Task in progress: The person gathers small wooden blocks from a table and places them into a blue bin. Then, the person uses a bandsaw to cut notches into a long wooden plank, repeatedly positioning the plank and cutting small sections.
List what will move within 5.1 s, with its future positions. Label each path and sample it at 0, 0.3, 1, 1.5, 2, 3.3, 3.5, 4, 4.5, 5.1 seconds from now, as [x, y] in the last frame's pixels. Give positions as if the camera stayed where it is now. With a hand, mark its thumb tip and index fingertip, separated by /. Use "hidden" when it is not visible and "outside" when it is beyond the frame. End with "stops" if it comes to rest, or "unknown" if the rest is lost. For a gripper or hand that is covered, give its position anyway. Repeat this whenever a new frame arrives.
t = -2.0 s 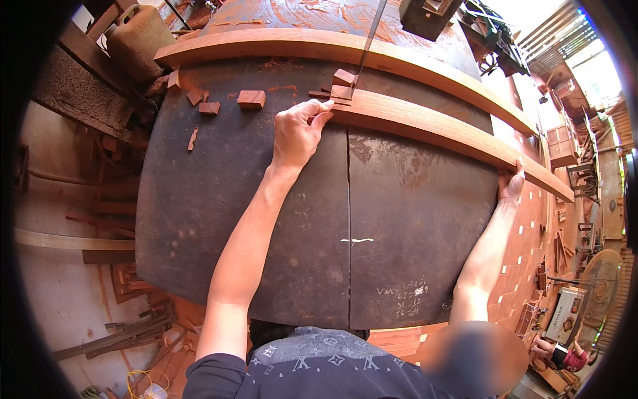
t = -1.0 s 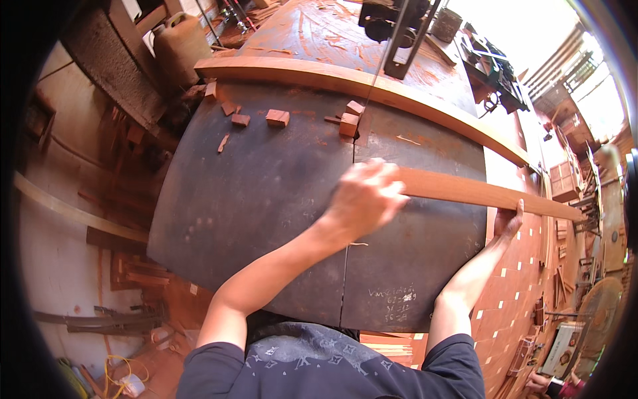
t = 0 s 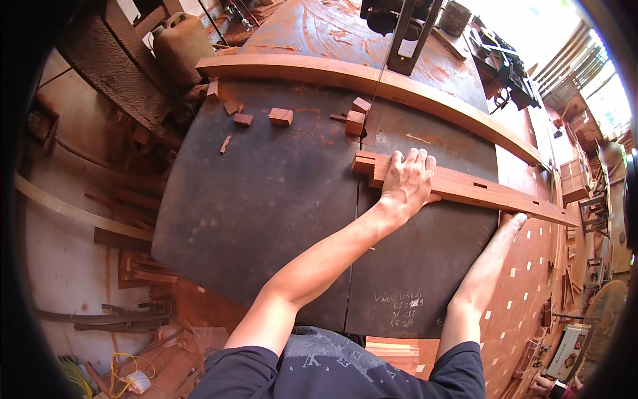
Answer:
long notched wooden plank: [459, 188] [459, 181] [463, 171] [462, 169] [462, 169] [462, 167] stops
left hand: [437, 197]/[426, 158] [436, 188]/[424, 155] [437, 174]/[425, 142] [438, 173]/[426, 141] [438, 173]/[426, 140] [438, 173]/[426, 137] [438, 173]/[426, 139] [439, 170]/[426, 136] stops
right hand: [536, 194]/[524, 183] [530, 194]/[519, 187] [523, 189]/[520, 185] [523, 189]/[520, 185] [523, 189]/[520, 185] [524, 190]/[520, 183] [522, 192]/[522, 182] [523, 190]/[519, 184] [522, 188]/[518, 182] [521, 185]/[517, 179]

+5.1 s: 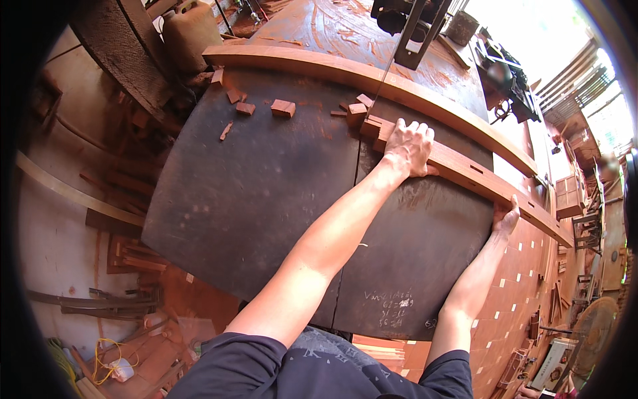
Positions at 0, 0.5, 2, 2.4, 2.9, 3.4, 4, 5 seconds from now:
long notched wooden plank: [460, 170] [460, 168] [461, 173] [458, 208] [444, 207] stops
chunky wooden offcut block: [356, 114] [356, 114] [356, 114] [356, 114] [356, 114] [351, 108] [337, 95] [341, 108]
thin wooden sliver: [338, 114] [338, 114] [338, 114] [338, 114] [338, 114] [340, 100] hidden [330, 87]
left hand: [435, 172]/[424, 135] [435, 172]/[424, 134] [436, 178]/[425, 140] [431, 218]/[419, 184] [391, 182]/[385, 162] [346, 105]/[340, 102] [335, 108]/[331, 93] [330, 114]/[336, 101]
right hand: [515, 195]/[511, 188] [515, 194]/[510, 188] [515, 197]/[512, 190] [516, 201]/[511, 217] [470, 176]/[486, 175] [468, 175]/[480, 173] [467, 177]/[480, 175] unknown

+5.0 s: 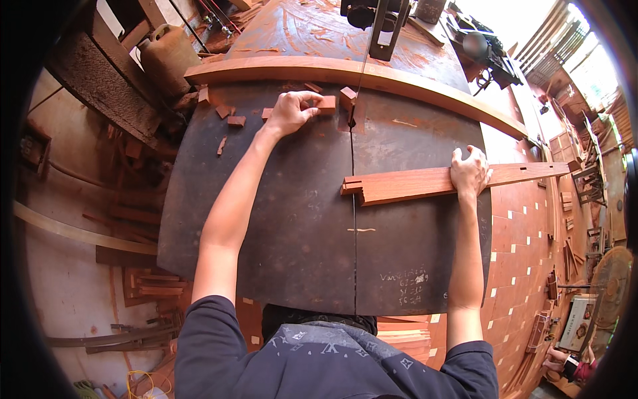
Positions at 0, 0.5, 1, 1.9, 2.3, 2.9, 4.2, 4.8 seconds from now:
long notched wooden plank: [442, 180] [442, 180] [445, 181] [457, 151] [454, 148] [453, 144] [553, 192] [223, 180]
small wooden offcut block: [348, 98] [363, 97] stops
left hand: [316, 112]/[320, 99] [319, 117]/[329, 105] [384, 163]/[383, 143] [431, 158]/[424, 130] [428, 153]/[420, 126] [427, 151]/[418, 123] [461, 238]/[466, 190] [93, 194]/[119, 133]

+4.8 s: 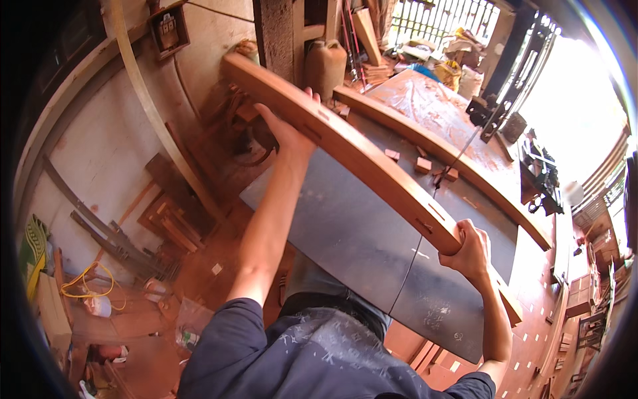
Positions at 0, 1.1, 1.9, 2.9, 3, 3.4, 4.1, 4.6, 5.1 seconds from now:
long notched wooden plank: [369, 165] [455, 251] [474, 245] [484, 230] stops
left hand: [253, 104]/[295, 88] [378, 214]/[382, 204] [402, 199]/[400, 198] [419, 188]/[420, 186] stops
right hand: [447, 252]/[460, 234] [489, 295]/[502, 274] [525, 276]/[520, 278] [534, 261]/[532, 260] stops

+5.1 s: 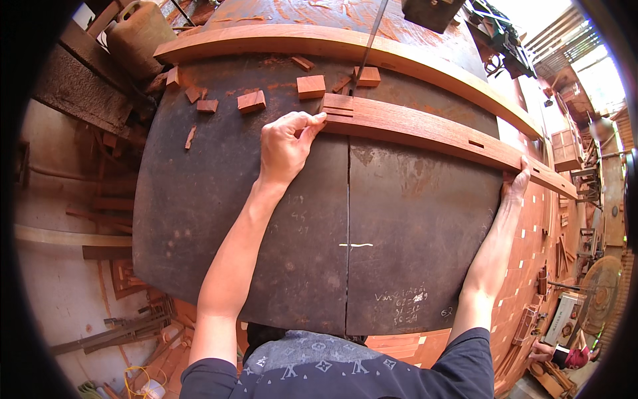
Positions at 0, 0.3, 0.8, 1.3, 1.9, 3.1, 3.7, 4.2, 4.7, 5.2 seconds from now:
left hand: [320, 121]/[319, 119] [319, 117]/[319, 117] [319, 117]/[320, 114] [317, 119]/[319, 115] [320, 111]/[320, 109] [320, 107]/[321, 106] [320, 109]/[320, 106] [320, 106]/[320, 103] [329, 102]/[326, 99] [325, 105]/[321, 101]

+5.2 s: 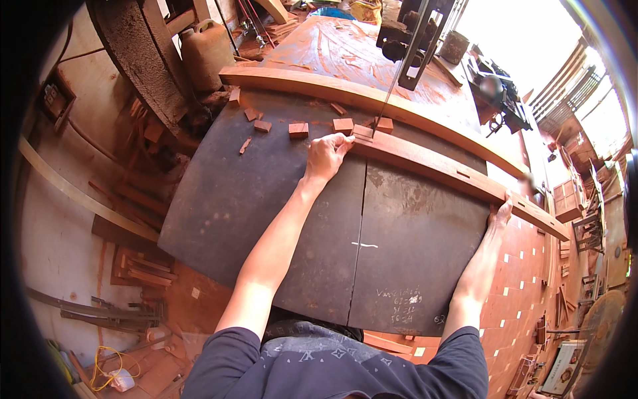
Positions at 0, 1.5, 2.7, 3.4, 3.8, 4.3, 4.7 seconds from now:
long notched wooden plank: [452, 173] [458, 174] [458, 173] [458, 175] [457, 171] [458, 170] [468, 209]
left hand: [353, 143]/[350, 140] [438, 179]/[431, 146] [438, 177]/[431, 145] [439, 179]/[431, 146] [439, 175]/[431, 141] [437, 173]/[431, 142] [451, 219]/[444, 185]
right hand: [509, 192]/[507, 190] [511, 194]/[508, 189] [511, 193]/[510, 189] [511, 197]/[512, 191] [510, 194]/[514, 189] [509, 194]/[506, 189] [525, 224]/[520, 221]

